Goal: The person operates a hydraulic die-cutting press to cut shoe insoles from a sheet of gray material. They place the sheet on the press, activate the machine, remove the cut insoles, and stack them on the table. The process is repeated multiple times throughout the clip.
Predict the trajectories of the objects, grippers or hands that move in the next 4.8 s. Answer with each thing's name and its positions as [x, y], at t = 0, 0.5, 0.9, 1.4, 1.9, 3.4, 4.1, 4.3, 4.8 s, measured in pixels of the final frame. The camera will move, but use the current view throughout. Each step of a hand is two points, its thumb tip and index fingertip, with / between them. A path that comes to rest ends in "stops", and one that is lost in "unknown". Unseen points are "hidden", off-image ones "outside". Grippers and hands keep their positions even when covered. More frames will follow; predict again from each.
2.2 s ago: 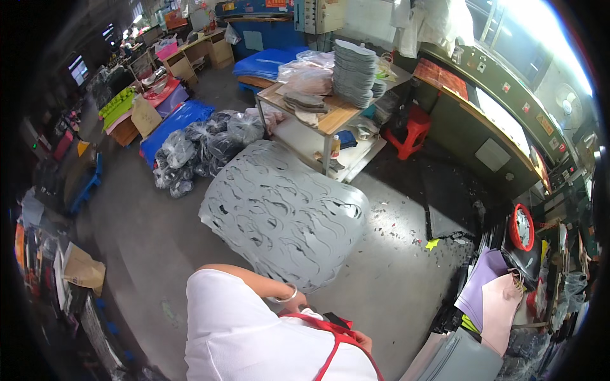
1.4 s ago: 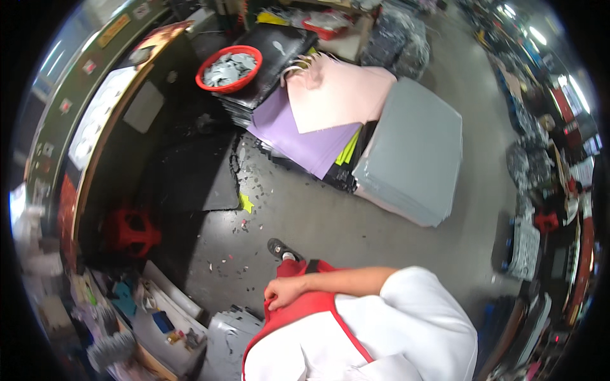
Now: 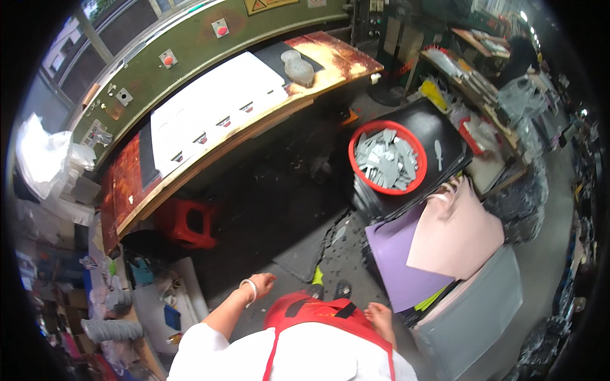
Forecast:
gray material sheet: [214, 105] [214, 105] [214, 105] [206, 106] [200, 111] [196, 108] [195, 95] stops
sole-shaped cutting die: [297, 69] [297, 69] [297, 69] [297, 69] [297, 69] [191, 133] stops
wooden sliding press table: [227, 124] [227, 124] [227, 124] [227, 124] [227, 124] [227, 124] [197, 126] [199, 123] [203, 124]
left hand: [271, 284]/[273, 279] [224, 269]/[222, 259] [160, 197]/[151, 191] [165, 185]/[159, 185] [172, 191]/[172, 187] [178, 156]/[169, 152] [161, 149]/[160, 151] [164, 141]/[164, 147] [161, 135]/[162, 141]
right hand: [369, 305]/[368, 304] [312, 207]/[313, 202] [279, 107]/[284, 99] [290, 94]/[297, 89] [329, 100]/[335, 93] [179, 144]/[178, 121] [243, 44]/[257, 36] [232, 28]/[252, 19] [233, 77]/[239, 67]

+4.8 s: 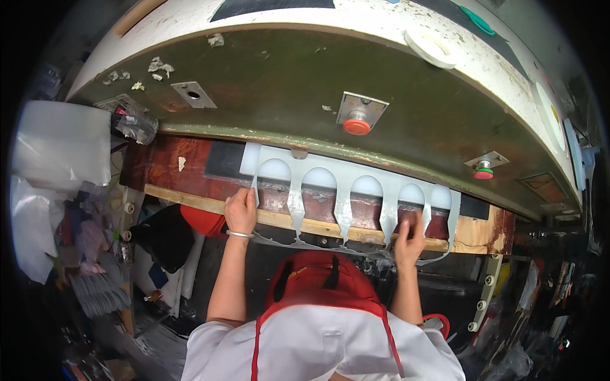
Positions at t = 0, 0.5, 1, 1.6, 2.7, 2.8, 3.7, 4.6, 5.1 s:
gray material sheet: [345, 176] [340, 205] [352, 231] [353, 200] [355, 182] [356, 194] [340, 233] [354, 172] [358, 201]
sole-shaped cutting die: [299, 154] [299, 154] [308, 189] [335, 182] [335, 182] [335, 182] [370, 210] [365, 175] [365, 175]
wooden sliding press table: [322, 205] [317, 221] [315, 231] [318, 218] [328, 203] [326, 210] [327, 242] [341, 199] [335, 209]
left hand: [253, 189]/[251, 195] [248, 236]/[247, 240] [251, 275]/[247, 279] [251, 238]/[247, 244] [246, 200]/[246, 204] [244, 218]/[244, 221] [236, 275]/[241, 285] [242, 180]/[243, 191] [235, 213]/[238, 220]
right hand: [409, 217]/[428, 206] [373, 210]/[386, 193] [297, 247]/[321, 204] [356, 202]/[394, 175] [388, 235]/[395, 225] [398, 228]/[409, 217] [354, 252]/[386, 224] [441, 187]/[469, 191] [416, 239]/[421, 240]

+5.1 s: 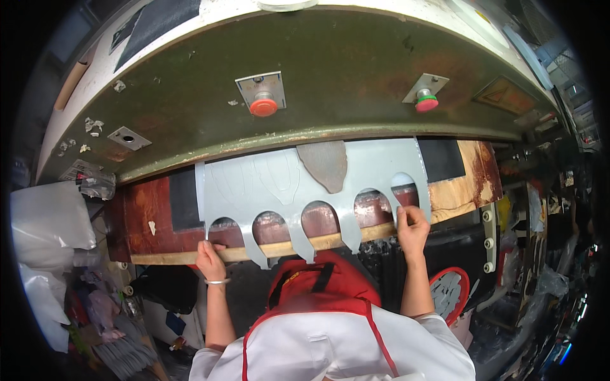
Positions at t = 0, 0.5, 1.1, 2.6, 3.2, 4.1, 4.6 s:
gray material sheet: [310, 186] [309, 228] [309, 223] [314, 200] [310, 232] [352, 188] [371, 170]
sole-shaped cutting die: [323, 164] [329, 194] [366, 182] [355, 166] [392, 201] hidden hidden
wooden sliding press table: [305, 205] [307, 244] [306, 242] [309, 218] [314, 250] [423, 197] [423, 197]
left hand: [206, 239]/[213, 245] [219, 291]/[229, 299] [214, 292]/[223, 301] [197, 243]/[206, 249] [218, 296]/[222, 296] [201, 224]/[199, 225] [197, 166]/[193, 167]
right hand: [396, 206]/[402, 206] [325, 245]/[343, 207] [362, 227]/[386, 189] [413, 202]/[428, 191] [393, 244]/[415, 208] [396, 103]/[444, 102] [394, 135]/[424, 130]

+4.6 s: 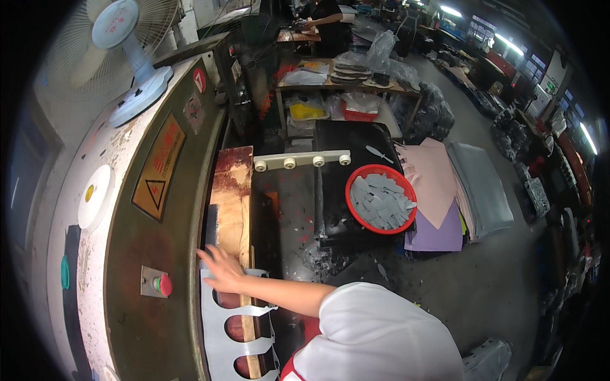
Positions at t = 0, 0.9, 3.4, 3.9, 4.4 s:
gray material sheet: [221, 329] [301, 361] stops
sole-shaped cutting die: hidden [233, 292] [311, 221] stops
right hand: [201, 282]/[196, 253] [261, 304]/[240, 281] [552, 231]/[543, 176] unknown

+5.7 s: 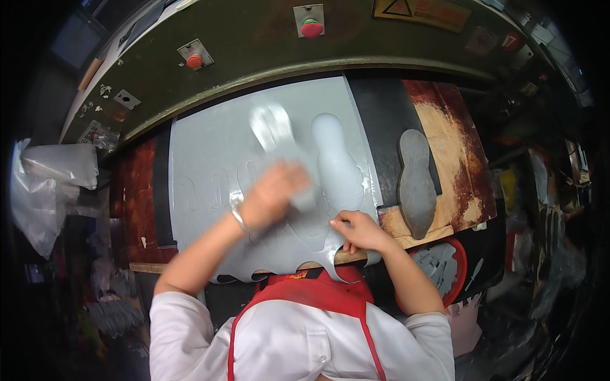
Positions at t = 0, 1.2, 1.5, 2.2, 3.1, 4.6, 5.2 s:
gray material sheet: [267, 171] [237, 179] [234, 182] [231, 166] [189, 167] [137, 180] [149, 192]
stack of gray cut insoles: [284, 157] [187, 73] [154, 84] [214, 165] [211, 216] [85, 192] [151, 215]
left hand: [280, 192]/[311, 178] [163, 49]/[170, 48] [138, 66]/[144, 56] [204, 155]/[203, 154] [226, 251]/[232, 238] [90, 200]/[87, 193] [157, 229]/[146, 213]
right hand: [332, 222]/[336, 225] [303, 249]/[301, 225] [287, 251]/[285, 215] [290, 242]/[297, 213] [251, 255]/[254, 259] [267, 243]/[265, 238] [292, 234]/[293, 229]

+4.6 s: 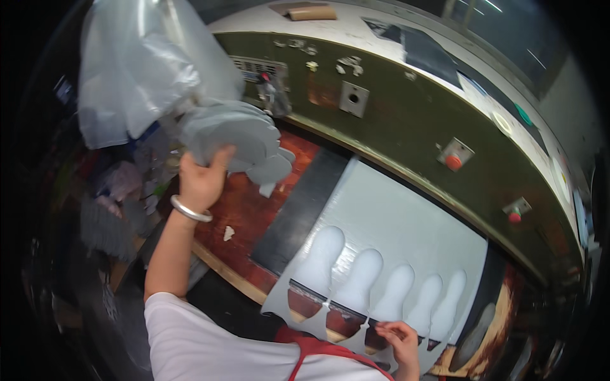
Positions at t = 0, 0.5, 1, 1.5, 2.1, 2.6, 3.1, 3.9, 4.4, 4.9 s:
gray material sheet: [386, 248] [379, 253] [380, 251] [382, 248] [379, 248] [381, 248] [379, 253] [404, 255] [401, 265] [412, 252]
sole-shaped cutting die: [474, 338] [474, 338] [474, 338] [474, 338] [474, 338] [474, 338] [474, 338] [474, 338] [484, 333] [400, 231]
stack of gray cut insoles: [236, 141] [257, 215] [260, 216] [259, 215] [259, 212] [263, 216] [263, 218] [263, 212] stops
left hand: [230, 155]/[232, 143] [246, 227]/[251, 206] [245, 186]/[239, 177] [238, 199]/[237, 191] [242, 219]/[245, 203] [231, 190]/[243, 183] [246, 182]/[248, 167] [348, 236]/[352, 213] [335, 254]/[339, 230] [334, 253]/[333, 229]
right hand: [379, 335]/[377, 329] [397, 336]/[396, 331] [395, 334]/[393, 329] [392, 331]/[390, 328] [392, 331]/[389, 328] [393, 331]/[390, 328] [395, 330]/[391, 328] [460, 352]/[476, 351] [462, 356]/[483, 344] [383, 280]/[411, 253]

